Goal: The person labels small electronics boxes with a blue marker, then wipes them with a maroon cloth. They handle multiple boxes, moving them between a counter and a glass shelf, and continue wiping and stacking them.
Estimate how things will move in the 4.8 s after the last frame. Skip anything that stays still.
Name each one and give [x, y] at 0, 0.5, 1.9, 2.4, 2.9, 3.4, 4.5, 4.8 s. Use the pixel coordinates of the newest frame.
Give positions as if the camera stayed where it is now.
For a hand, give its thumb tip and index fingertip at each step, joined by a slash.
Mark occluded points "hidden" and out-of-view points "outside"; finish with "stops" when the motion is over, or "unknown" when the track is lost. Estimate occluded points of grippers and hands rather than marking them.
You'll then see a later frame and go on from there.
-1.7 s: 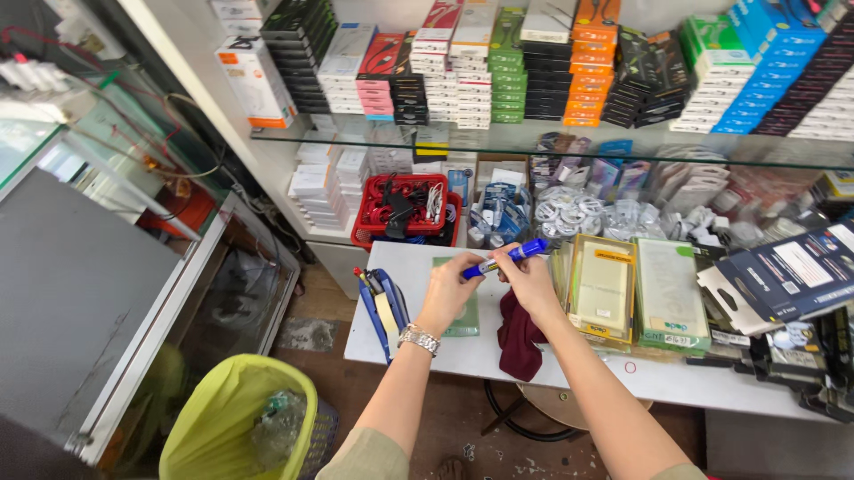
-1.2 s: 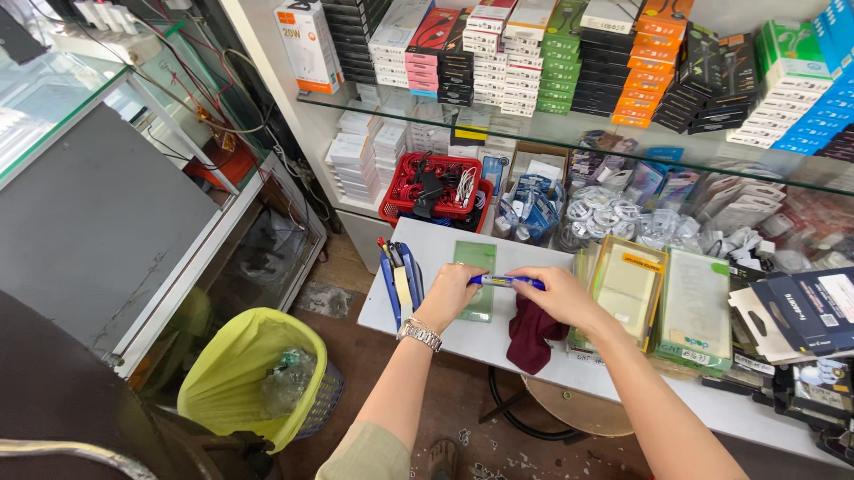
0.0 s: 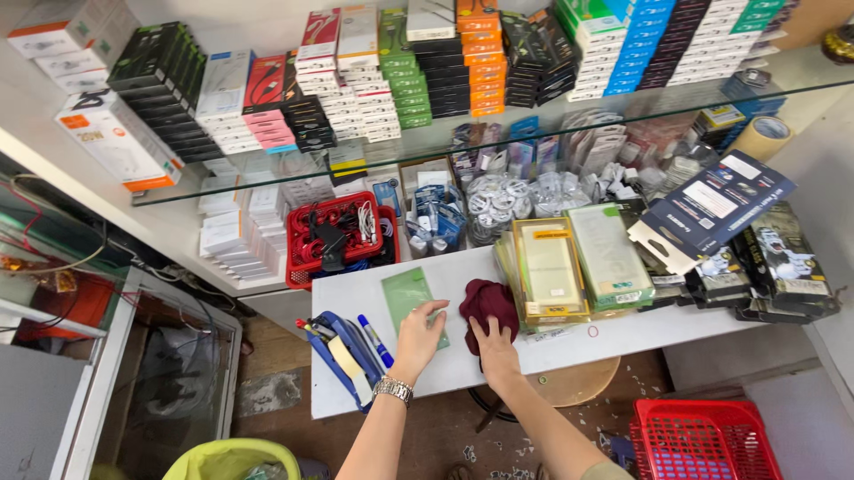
maroon cloth: [488, 309] [555, 340] [738, 296] [672, 276] [646, 258] [712, 350] [751, 346] [674, 336]
yellow phone case boxes: [548, 268] [548, 268] [523, 261] [541, 297] [543, 285] [505, 264] [516, 259] [515, 275]
left hand: [443, 314]/[445, 304] [483, 284]/[494, 287] [495, 255]/[502, 245] [526, 293]/[519, 269] [524, 282]/[517, 267] [493, 264]/[481, 249] [502, 261]/[479, 254] [500, 270]/[492, 257]
right hand: [491, 353]/[473, 318] [520, 297]/[519, 284] [590, 270]/[600, 242] [549, 249]/[553, 224] [572, 234]/[558, 223] [554, 277]/[543, 263] [587, 254]/[560, 247] [574, 263]/[547, 265]

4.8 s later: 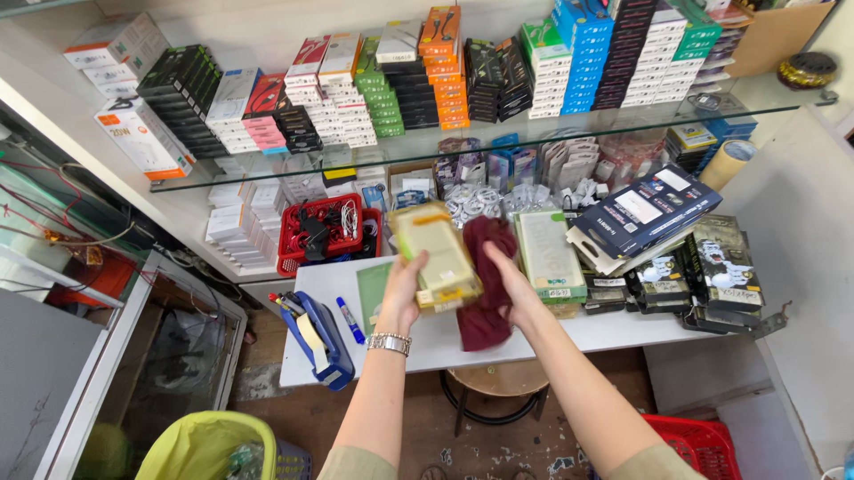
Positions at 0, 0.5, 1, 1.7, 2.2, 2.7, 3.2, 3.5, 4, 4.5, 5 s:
maroon cloth: [487, 283] [481, 269] [516, 241] [489, 253] [478, 262] [492, 255] [458, 249] [433, 242] [432, 255] [469, 240] [449, 285]
yellow phone case boxes: [434, 256] [395, 276] [418, 284] [418, 284] [418, 284] [418, 284] [418, 284] [418, 284] [418, 284] [418, 284] hidden
white phone case box with black trim: hidden hidden [472, 252] [467, 243] [389, 236] [384, 232] [408, 242] [398, 231] [414, 224] [449, 270] [422, 252]
left hand: [425, 252]/[425, 243] [398, 283]/[382, 272] [437, 260]/[426, 255] [457, 246]/[472, 248] [379, 249]/[381, 237] [379, 246]/[377, 236] [409, 246]/[409, 237] [409, 244]/[406, 232] [417, 245]/[410, 227] [439, 277]/[440, 254] [408, 258]/[412, 247]
right hand: [490, 249]/[473, 252] [483, 235]/[488, 229] [526, 208]/[529, 201] [482, 238]/[488, 237] [474, 245]/[478, 233] [491, 225]/[504, 205] [471, 228]/[481, 220] [446, 254]/[452, 240] [446, 249]/[444, 226] [462, 219]/[459, 197] [442, 241]/[436, 244]

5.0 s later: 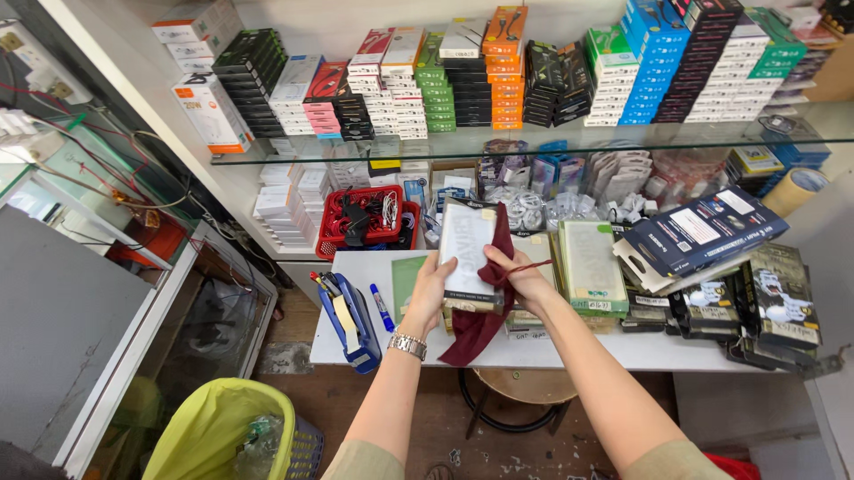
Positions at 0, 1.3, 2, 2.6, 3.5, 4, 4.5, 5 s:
maroon cloth: [491, 291] [587, 290] [519, 265] [483, 256] [517, 270] [518, 313] [503, 266] [497, 252]
white phone case box with black trim: [471, 253] [459, 288] hidden hidden hidden hidden hidden hidden
beige phone case box with black trim: [532, 267] [524, 271] [472, 231] [484, 277] [492, 260] [492, 261] [443, 244] [445, 243]
left hand: [455, 259]/[458, 248] [519, 286]/[512, 280] [473, 251]/[468, 239] [475, 273]/[474, 253] [490, 255]/[440, 245] [491, 261]/[456, 251] [453, 251]/[426, 246] [452, 248]/[430, 242]
right hand: [490, 246]/[481, 249] [593, 272]/[602, 252] [511, 269]/[521, 255] [483, 265]/[490, 249] [521, 231]/[490, 239] [521, 243]/[493, 250] [484, 265]/[487, 277] [489, 245]/[517, 239]

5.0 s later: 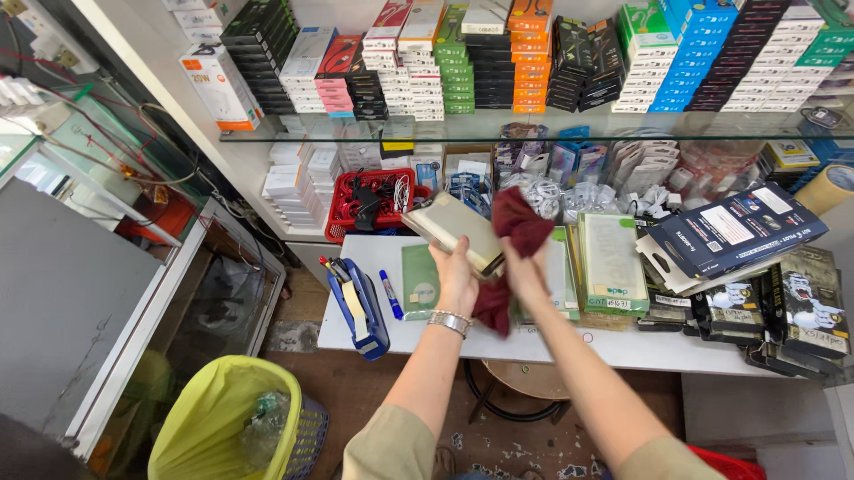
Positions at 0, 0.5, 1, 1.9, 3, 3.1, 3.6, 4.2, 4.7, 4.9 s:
maroon cloth: [512, 243] [595, 289] [658, 305] [582, 270] [548, 213] [543, 218] [560, 236] [624, 304] [620, 304] [561, 275]
beige phone case box with black trim: [458, 232] [472, 281] [469, 271] [469, 271] hidden hidden hidden hidden hidden hidden
green-edged white phone case box: [556, 273] [556, 273] [541, 262] [506, 229] [519, 251] [509, 250] [473, 254] [463, 278] stops
green-edged yellowish phone case box: hidden hidden hidden [538, 271] [538, 271] [538, 271] [538, 271] [538, 271] [532, 267] [515, 247]
left hand: [465, 237]/[442, 230] [469, 280]/[441, 256] [529, 284]/[507, 279] [486, 238]/[493, 232] [497, 255]/[502, 241] [490, 252]/[494, 243] [453, 258]/[462, 245] [515, 276]/[498, 266] [517, 280]/[507, 278] [515, 268]/[510, 257]
right hand: [505, 235]/[534, 230] [609, 268]/[604, 262] [668, 265]/[658, 267] [621, 242]/[607, 229] [542, 189]/[523, 196] [533, 199]/[515, 206] [556, 192]/[555, 201] [612, 257]/[606, 268] [632, 252]/[615, 263] [552, 263]/[546, 257]

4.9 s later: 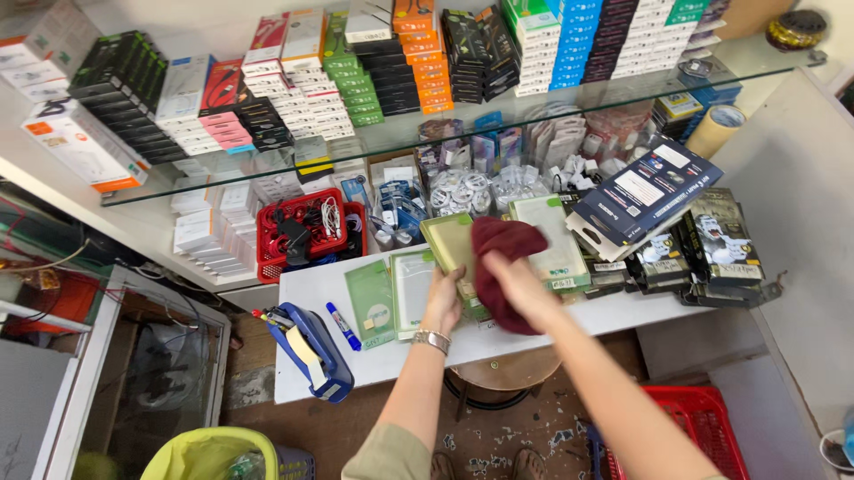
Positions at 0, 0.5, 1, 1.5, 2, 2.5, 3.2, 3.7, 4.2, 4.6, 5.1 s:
maroon cloth: [504, 267] [480, 255] [473, 224] [517, 269] [572, 284] [500, 264] [459, 236] [509, 262] [556, 270] stops
green-edged yellowish phone case box: [454, 251] [431, 267] [430, 264] [415, 277] [417, 287] [417, 287] hidden hidden hidden hidden hidden
green-edged white phone case box: hidden hidden hidden [476, 265] [490, 265] [466, 248] [446, 270] [420, 268] [415, 283] stops
green-edged white phone case box: hidden hidden hidden hidden hidden hidden hidden [475, 265] [489, 265] [489, 267] [494, 261]
left hand: [462, 267]/[455, 256] [427, 274]/[421, 252] [419, 271]/[420, 252] [408, 283]/[394, 269] [486, 281]/[459, 281] [468, 269]/[476, 261] [434, 283]/[434, 259] [414, 281]/[408, 271] [485, 277]/[462, 262] [489, 290]/[459, 280] [493, 263]/[467, 266]
right hand: [493, 258]/[487, 251] [474, 250]/[474, 254] [447, 224]/[444, 226] [508, 238]/[502, 237] [573, 240]/[565, 239] [488, 267]/[490, 261] [451, 237]/[457, 225] [510, 241]/[510, 239] [549, 243]/[549, 243] [552, 244]/[550, 243] [557, 237]/[548, 237]

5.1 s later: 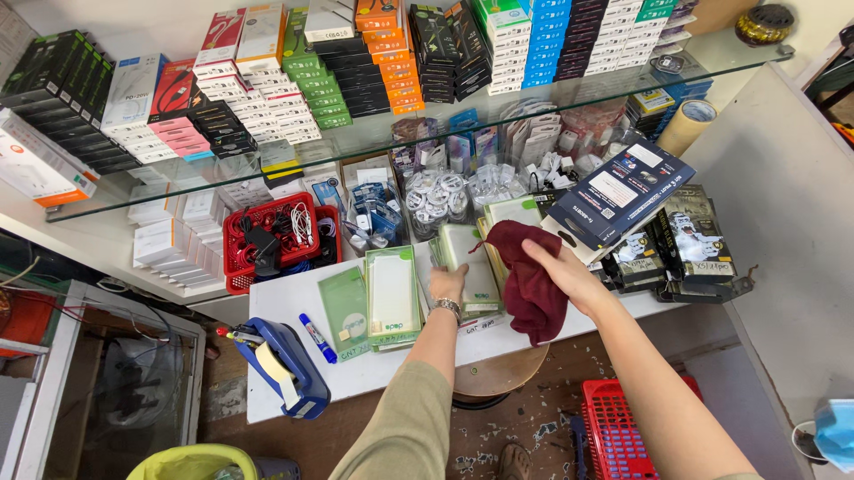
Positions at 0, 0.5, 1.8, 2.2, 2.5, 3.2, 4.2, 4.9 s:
maroon cloth: [528, 277] [445, 268] [473, 285] [504, 277] [529, 286] [481, 273] [470, 275] [488, 273]
green-edged white phone case box: [468, 265] [409, 265] [362, 278] [383, 298] [380, 304] stops
green-edged white phone case box: hidden hidden [449, 280] [449, 280] [460, 275] [449, 255] [421, 290] [368, 263]
left hand: [468, 266]/[442, 270] [422, 264]/[417, 250] [364, 263]/[367, 261] [385, 297]/[361, 276] [446, 282]/[435, 263] [451, 271]/[451, 262] [407, 294]/[412, 280] [362, 267]/[359, 266]
right hand: [527, 244]/[520, 242] [447, 274]/[461, 254] [470, 241]/[478, 235] [515, 224]/[511, 221] [523, 244]/[519, 241] [475, 268]/[479, 252] [476, 233]/[442, 248] [498, 229]/[481, 237]

